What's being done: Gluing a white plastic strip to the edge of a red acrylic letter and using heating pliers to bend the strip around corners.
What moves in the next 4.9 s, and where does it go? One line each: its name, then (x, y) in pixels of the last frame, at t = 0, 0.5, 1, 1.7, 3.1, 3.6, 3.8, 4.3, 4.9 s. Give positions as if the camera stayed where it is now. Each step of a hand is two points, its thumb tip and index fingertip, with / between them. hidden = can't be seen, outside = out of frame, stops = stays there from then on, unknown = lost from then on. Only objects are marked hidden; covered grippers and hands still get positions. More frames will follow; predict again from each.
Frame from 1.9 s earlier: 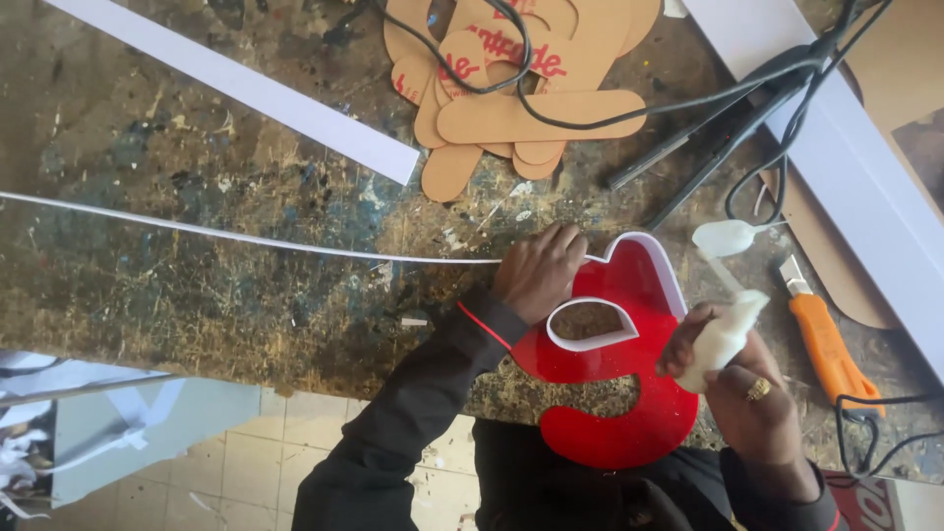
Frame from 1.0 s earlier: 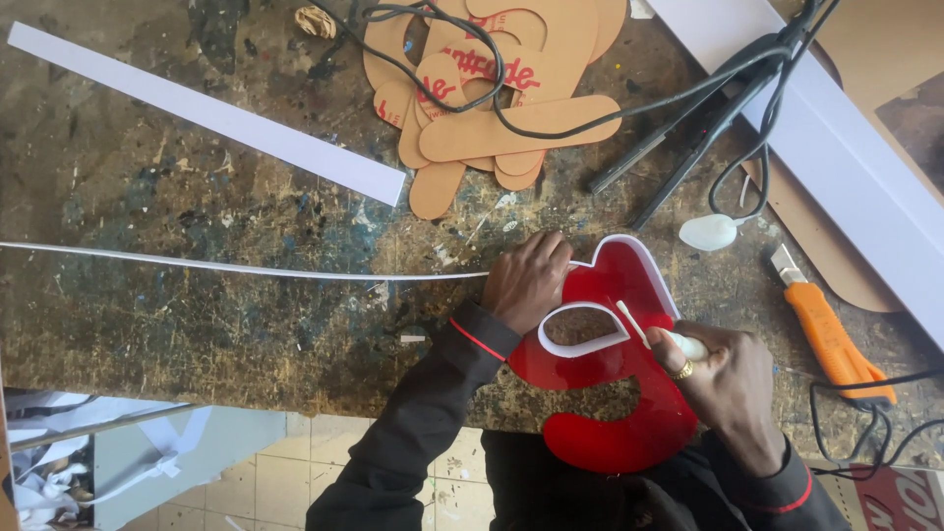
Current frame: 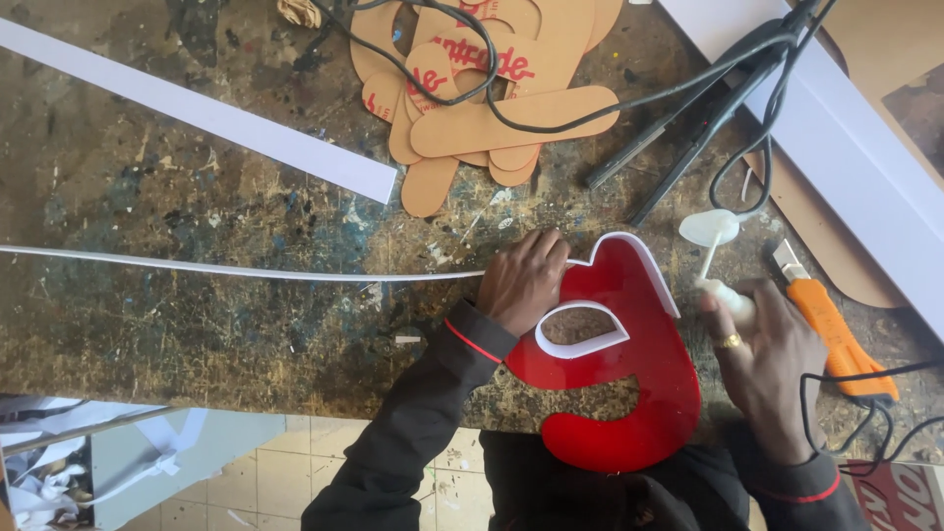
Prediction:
red acrylic letter: (615, 361) (613, 361) (605, 335) (606, 314) (611, 363) (615, 363) (613, 363) (588, 337) (582, 335)
long white plastic strip: (339, 277) (358, 270) (389, 263) (417, 261) (356, 283) (339, 284) (352, 279) (407, 273) (411, 280)
left hand: (555, 256)/(561, 253) (558, 255)/(562, 255) (570, 246)/(562, 253) (568, 238)/(562, 250) (563, 265)/(569, 254) (558, 273)/(569, 251) (549, 269)/(554, 254) (545, 245)/(549, 240) (550, 251)/(549, 251)
right hand: (706, 303)/(726, 309) (679, 296)/(679, 291) (633, 245)/(618, 227) (597, 281)/(619, 245) (583, 279)/(596, 265) (591, 276)/(593, 269) (594, 275)/(599, 270) (589, 276)/(597, 263) (605, 282)/(605, 260)

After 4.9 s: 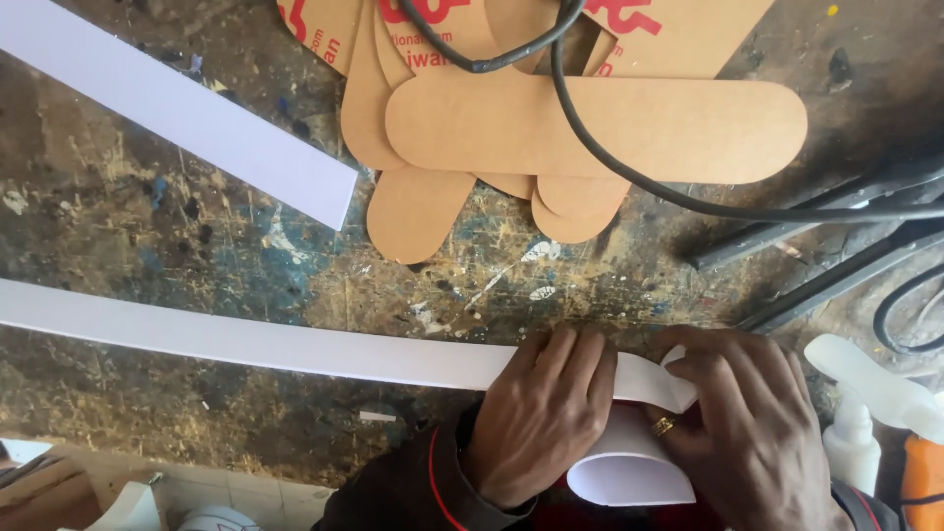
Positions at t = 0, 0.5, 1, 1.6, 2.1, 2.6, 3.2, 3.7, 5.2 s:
red acrylic letter: (642, 518) (642, 519) (640, 511) (634, 512) (637, 508) (638, 515) (642, 498) (643, 466) (620, 435)
long white plastic strip: (376, 358) (385, 358) (386, 350) (374, 375) (385, 390) (383, 393) (294, 395) (279, 386) (266, 368)
translucent squeeze glue bottle: (867, 378) (867, 378) (867, 378) (867, 378) (867, 378) (867, 378) (867, 378) (867, 378) (690, 472)
left hand: (600, 350)/(599, 348) (599, 350)/(595, 353) (577, 346)/(581, 341) (573, 346)/(583, 339) (579, 342)/(582, 348) (576, 348)/(583, 344) (558, 344)/(577, 338) (556, 330)/(575, 324) (574, 307)/(569, 306)
right hand: (667, 390)/(679, 372) (664, 395)/(652, 354) (649, 398)/(644, 353) (648, 388)/(642, 348) (646, 394)/(644, 350) (641, 392)/(641, 349) (638, 384)/(648, 362) (901, 475)/outside (656, 458)/(693, 445)

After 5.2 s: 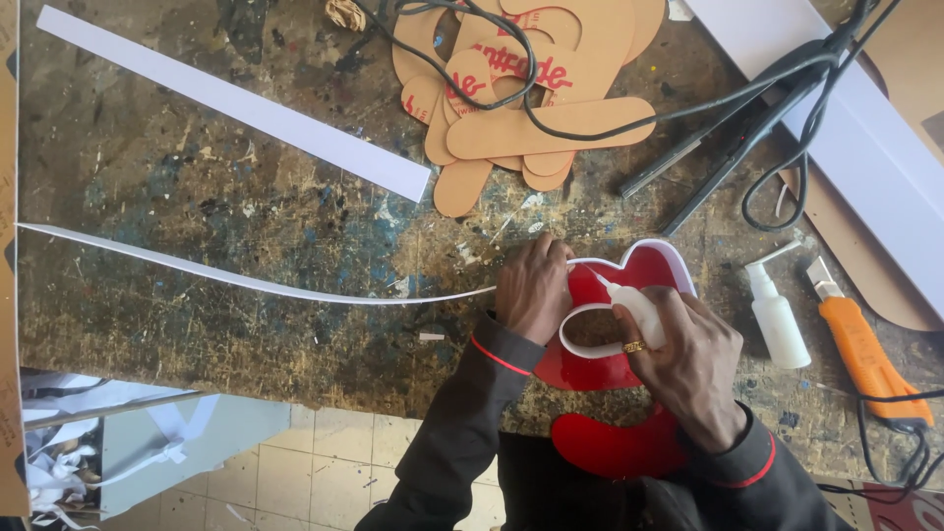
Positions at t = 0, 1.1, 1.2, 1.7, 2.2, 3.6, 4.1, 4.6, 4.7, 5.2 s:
white spray bottle with long nozzle: (779, 326) (779, 326) (779, 326) (779, 326) (779, 326) (668, 342) (670, 340) (803, 279) (804, 292) (774, 277)
translucent squeeze glue bottle: (637, 313) (638, 315) (634, 316) (658, 323) (755, 243) (735, 231) stops
right hand: (616, 313)/(640, 302) (617, 317)/(640, 303) (613, 316)/(636, 301) (637, 325)/(666, 312) (738, 259)/(792, 227) (645, 346)/(655, 345) (646, 335)/(653, 346) (767, 293)/(809, 289) (765, 299)/(831, 272) (640, 386)/(628, 332)

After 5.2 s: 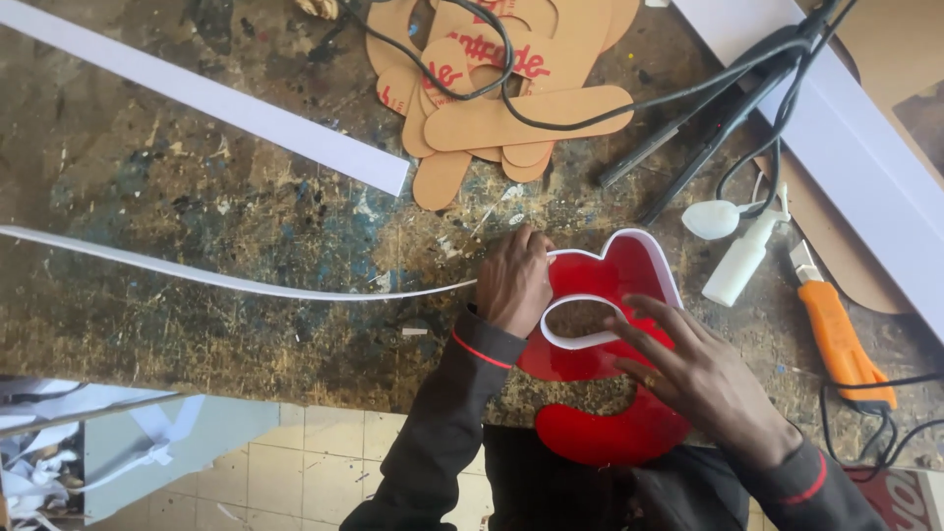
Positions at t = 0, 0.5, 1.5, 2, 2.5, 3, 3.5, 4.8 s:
red acrylic letter: (602, 361) (590, 363) (565, 333) (565, 312) (560, 314) (555, 315) (543, 327) (535, 316)
long white plastic strip: (339, 296) (327, 280) (406, 216) (438, 218) (433, 222) (432, 227) (416, 237) (407, 271)
left hand: (534, 262)/(543, 252) (556, 251)/(551, 249) (567, 237)/(559, 245) (570, 236)/(565, 238) (568, 233)/(562, 239) (568, 227)/(561, 234) (505, 246)/(517, 229) (503, 259)/(515, 241)
right hand: (619, 375)/(606, 321) (596, 358)/(592, 331) (624, 265)/(642, 261) (592, 267)/(615, 251) (587, 278)/(597, 258) (583, 289)/(596, 263) (585, 304)/(603, 279) (588, 292)/(586, 263)

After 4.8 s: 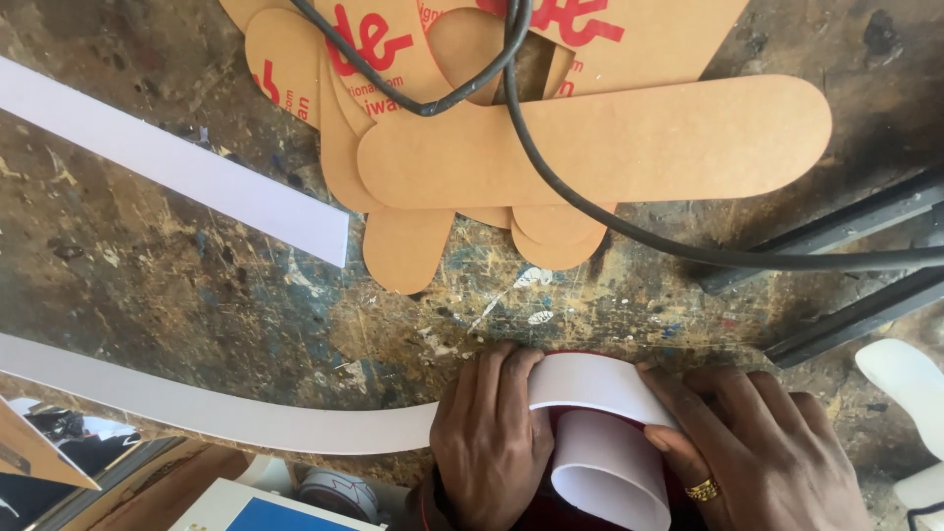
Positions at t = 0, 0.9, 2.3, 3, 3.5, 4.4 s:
red acrylic letter: (568, 522) (554, 509) (549, 508) outside (601, 512) (609, 466)
long white plastic strip: (369, 431) (367, 421) (360, 423) (347, 429) (302, 464) (299, 445)
translucent squeeze glue bottle: (907, 381) (907, 381) (907, 381) (907, 381) (907, 381) outside
left hand: (517, 388)/(536, 355) (518, 367)/(532, 355) (537, 356)/(540, 350) (523, 364)/(540, 362) (517, 357)/(532, 353) (539, 325)/(531, 327)
right hand: (653, 434)/(652, 372) (656, 455)/(644, 367) (675, 457)/(652, 367) (657, 431)/(659, 366) (709, 444)/(722, 432) outside/(700, 525)

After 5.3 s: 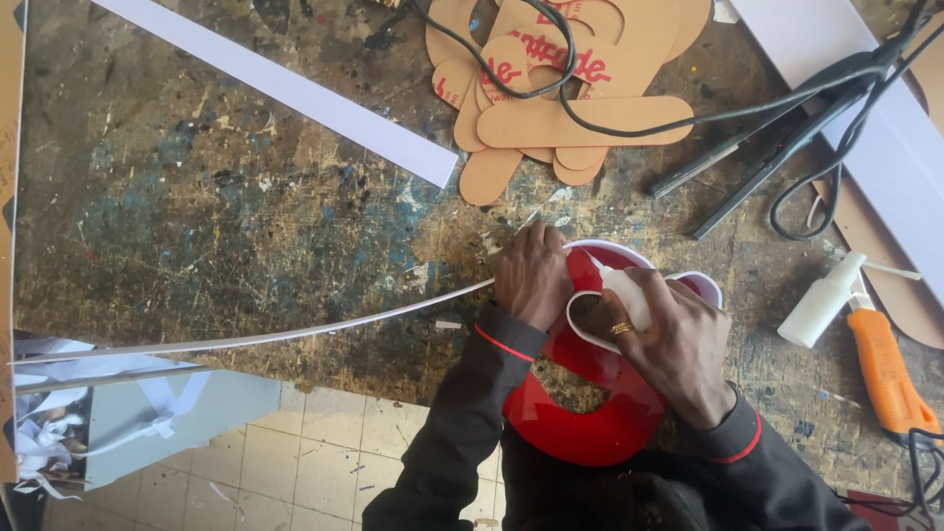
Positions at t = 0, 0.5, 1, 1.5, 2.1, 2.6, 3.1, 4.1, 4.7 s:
white spray bottle with long nozzle: (819, 305) (819, 305) (819, 305) (819, 305) (819, 305) (872, 337) (658, 333) (820, 336) (827, 300)
translucent squeeze glue bottle: (628, 294) (630, 296) (657, 304) (684, 330) (779, 248) stops
left hand: (564, 251)/(554, 251) (565, 251)/(555, 251) (564, 252)/(556, 251) (547, 254)/(553, 251) (557, 253)/(558, 247) (554, 251)/(550, 246) (562, 250)/(553, 247) (544, 253)/(549, 244) (549, 250)/(550, 244)
right hand: (606, 297)/(628, 278) (609, 298)/(632, 279) (635, 304)/(660, 288) (665, 328)/(690, 315) (762, 257)/(823, 218) (857, 319)/(845, 321) (644, 320)/(662, 364) (774, 341)/(832, 319) (666, 366)/(627, 295)

